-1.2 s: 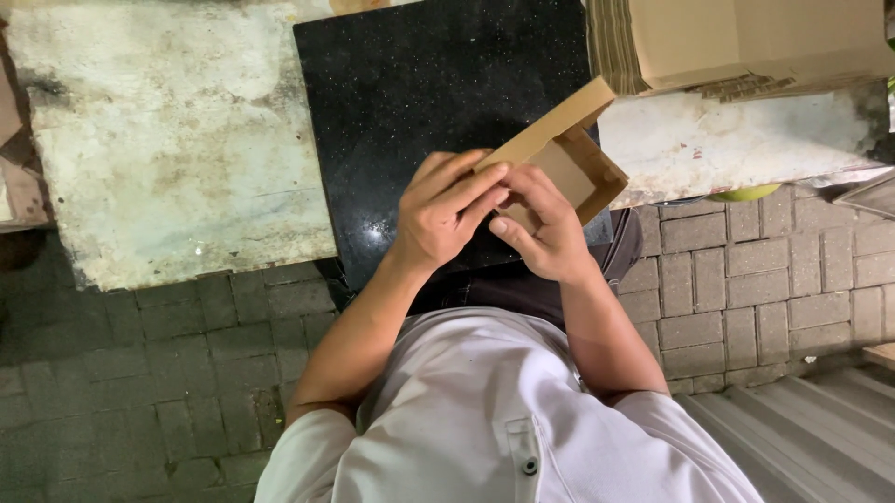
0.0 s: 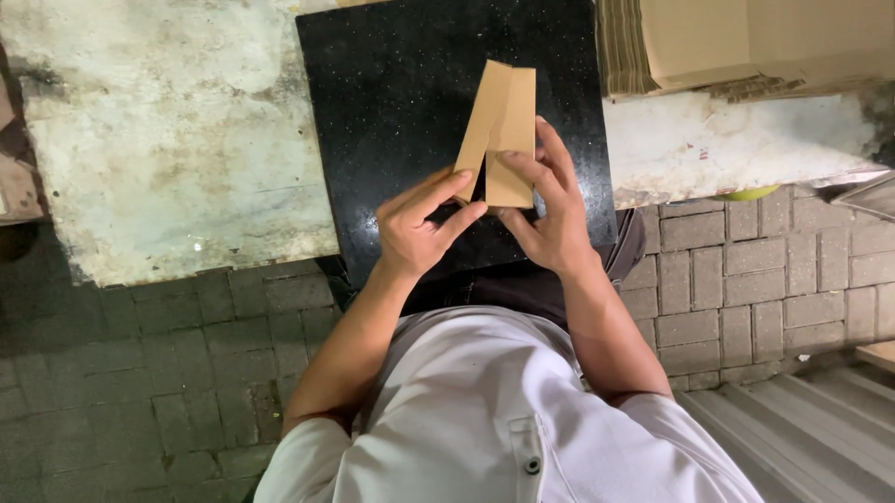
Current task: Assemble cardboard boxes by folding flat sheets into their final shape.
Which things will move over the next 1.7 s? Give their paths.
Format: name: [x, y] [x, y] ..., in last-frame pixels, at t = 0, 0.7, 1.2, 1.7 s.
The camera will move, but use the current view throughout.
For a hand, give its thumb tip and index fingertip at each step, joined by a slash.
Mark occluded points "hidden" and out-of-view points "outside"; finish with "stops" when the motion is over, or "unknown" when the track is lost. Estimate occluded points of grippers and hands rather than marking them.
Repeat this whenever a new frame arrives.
brown folded cardboard box: [499, 137] [428, 102] outside hidden
left hand: [487, 204]/[470, 172] [409, 166]/[383, 121] outside [232, 6]/outside
right hand: [496, 198]/[505, 157] [446, 255]/[477, 163] [497, 222]/[487, 199] [693, 124]/[720, 88]

